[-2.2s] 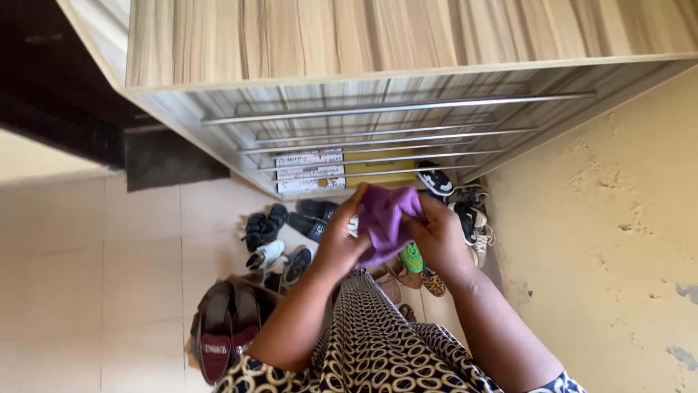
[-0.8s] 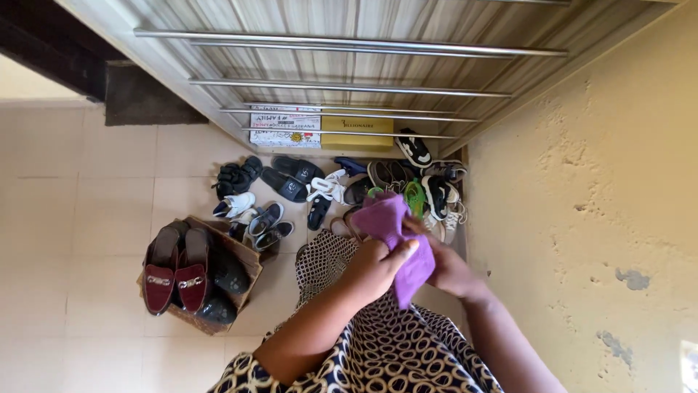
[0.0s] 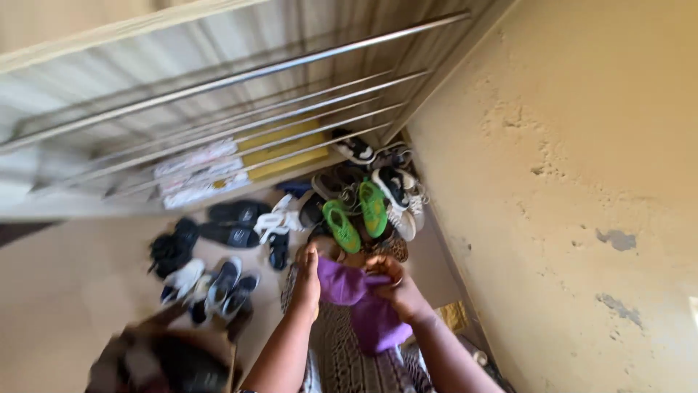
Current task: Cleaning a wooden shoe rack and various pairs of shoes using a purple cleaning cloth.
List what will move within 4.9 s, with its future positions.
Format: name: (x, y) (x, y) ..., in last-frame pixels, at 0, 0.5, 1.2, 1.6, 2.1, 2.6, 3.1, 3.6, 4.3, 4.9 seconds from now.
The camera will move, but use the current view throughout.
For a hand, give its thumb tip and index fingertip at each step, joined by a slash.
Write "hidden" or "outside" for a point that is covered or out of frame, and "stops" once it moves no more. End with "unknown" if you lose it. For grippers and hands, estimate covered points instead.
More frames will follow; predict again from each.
purple cleaning cloth: (362, 300) (381, 234) (381, 212) (391, 229) (446, 220) (340, 244) (476, 197) (489, 93) (426, 146) (373, 105)
black and white sneaker: (390, 188) (390, 188) (394, 175) (386, 185) (355, 169) (309, 147) (315, 220) (570, 296) (391, 216) (329, 266)
left hand: (310, 249)/(317, 241) (361, 192)/(359, 184) (367, 172)/(371, 173) (339, 186)/(360, 198) (316, 160)/(354, 157) (298, 194)/(336, 183) (314, 198)/(304, 146) (438, 252)/(435, 192) (363, 198)/(333, 125) (291, 159)/(338, 154)
right hand: (377, 293)/(372, 266) (381, 226)/(383, 211) (391, 205)/(390, 200) (406, 234)/(400, 220) (510, 194)/(498, 173) (282, 281)/(277, 212) (406, 238)/(407, 198) (508, 78)/(487, 63) (425, 159)/(434, 96) (384, 145)/(403, 41)

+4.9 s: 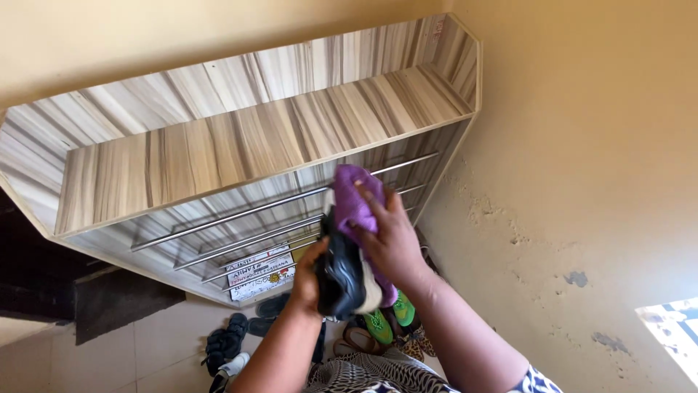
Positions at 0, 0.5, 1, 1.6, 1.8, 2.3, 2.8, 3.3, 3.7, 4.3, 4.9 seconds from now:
purple cleaning cloth: (358, 213) (362, 242) (379, 247) (425, 217) (364, 240) (425, 316) (403, 308) (397, 302) (390, 219) (373, 195) (413, 236)
black and white sneaker: (345, 267) (313, 234) (350, 256) (358, 269) (354, 289) (355, 290) (362, 225) (330, 209) (354, 244) (350, 245) (368, 216)
left hand: (322, 240)/(345, 237) (295, 237)/(313, 219) (331, 244)/(346, 229) (359, 278)/(327, 232) (360, 281)/(333, 232) (345, 300)/(352, 246) (311, 214)/(323, 196) (331, 219)/(339, 210) (342, 242)/(358, 237) (341, 247)/(353, 243) (361, 225)/(369, 215)
right hand: (364, 229)/(367, 189) (366, 279)/(363, 249) (392, 254)/(384, 229) (421, 216)/(424, 199) (393, 243)/(391, 223) (406, 277)/(399, 245) (404, 258)/(396, 250) (388, 272)/(385, 254) (383, 215)/(386, 207) (370, 217)/(381, 190) (419, 206)/(418, 195)

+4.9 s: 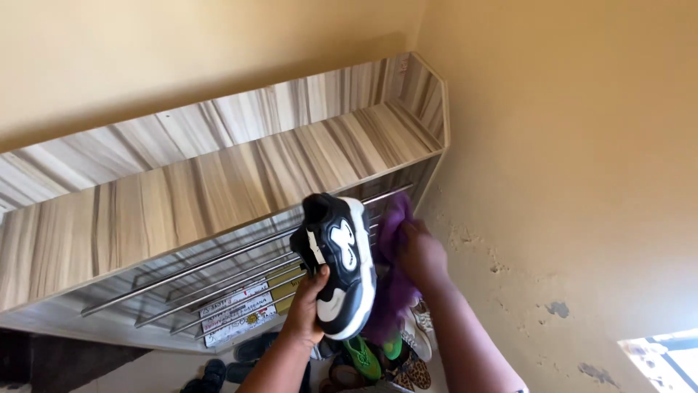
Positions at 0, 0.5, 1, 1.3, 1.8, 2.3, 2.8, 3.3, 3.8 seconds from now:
purple cleaning cloth: (393, 273) (394, 302) (416, 230) (415, 229) (423, 229) (425, 231) (371, 341) outside (352, 356)
black and white sneaker: (337, 265) (384, 176) (405, 135) (405, 131) (408, 129) (396, 109) stops
left hand: (331, 275)/(344, 257) (396, 192)/(364, 175) (414, 177)/(401, 157) (414, 174)/(402, 155) (419, 178)/(408, 155) (414, 189)/(406, 172) (370, 352)/(367, 332) (316, 379)/(324, 379) (336, 325)/(335, 329)
right hand: (395, 241)/(393, 230) (404, 225)/(396, 229) (424, 167)/(410, 175) (423, 163)/(408, 176) (432, 159)/(415, 175) (434, 166)/(420, 181) (378, 322)/(369, 326) outside/(331, 360) (347, 349)/(355, 341)

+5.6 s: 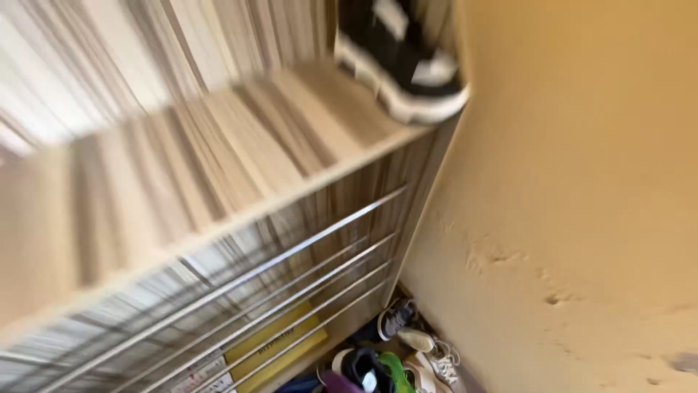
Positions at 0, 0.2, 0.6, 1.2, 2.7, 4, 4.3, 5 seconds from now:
purple cleaning cloth: hidden (380, 381) outside outside outside outside outside outside
black and white sneaker: hidden (336, 351) outside hidden hidden hidden hidden hidden

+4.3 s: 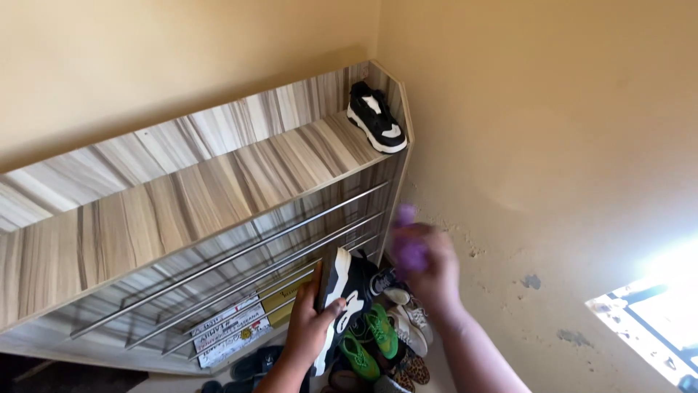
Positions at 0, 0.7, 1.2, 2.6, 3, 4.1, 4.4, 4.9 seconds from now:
purple cleaning cloth: (408, 242) (397, 336) (330, 288) (378, 318) (359, 337) (368, 222) (363, 208) (366, 206)
black and white sneaker: (342, 306) (338, 294) (316, 251) (337, 293) (296, 261) (331, 141) (328, 128) (333, 130)
left hand: (344, 299)/(325, 265) (314, 284)/(330, 277) (302, 269)/(307, 257) (304, 275)/(329, 267) (258, 272)/(276, 251) (317, 174)/(314, 165) (325, 159)/(319, 155) (331, 159)/(323, 158)
right hand: (402, 257)/(395, 239) (379, 302)/(369, 293) (342, 317)/(333, 276) (380, 291)/(380, 275) (356, 347)/(345, 313) (363, 176)/(351, 186) (354, 159)/(343, 168) (357, 158)/(347, 169)

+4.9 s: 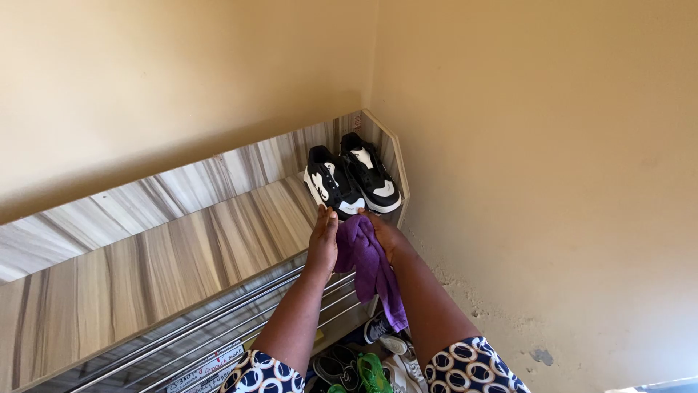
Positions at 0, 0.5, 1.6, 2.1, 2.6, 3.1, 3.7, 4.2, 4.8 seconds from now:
purple cleaning cloth: (369, 262) (378, 271) outside outside (410, 369) (401, 359) (398, 371) (379, 382) outside
black and white sneaker: (333, 183) (338, 197) stops
gray high-top sneaker: (377, 326) (377, 326) (377, 326) (377, 326) (377, 326) (377, 326) (380, 331) (349, 350) (350, 322)
left hand: (331, 212)/(323, 206) (342, 230)/(335, 212) outside (338, 381)/(351, 387) (360, 332)/(366, 335) (363, 330)/(371, 334) (364, 347)/(375, 356) (349, 359)/(355, 351) (327, 365)/(340, 337)
right hand: (360, 209)/(349, 220) (376, 220)/(361, 235) outside outside (389, 356)/(391, 344) (389, 345)/(390, 337) (384, 369)/(380, 354) unknown

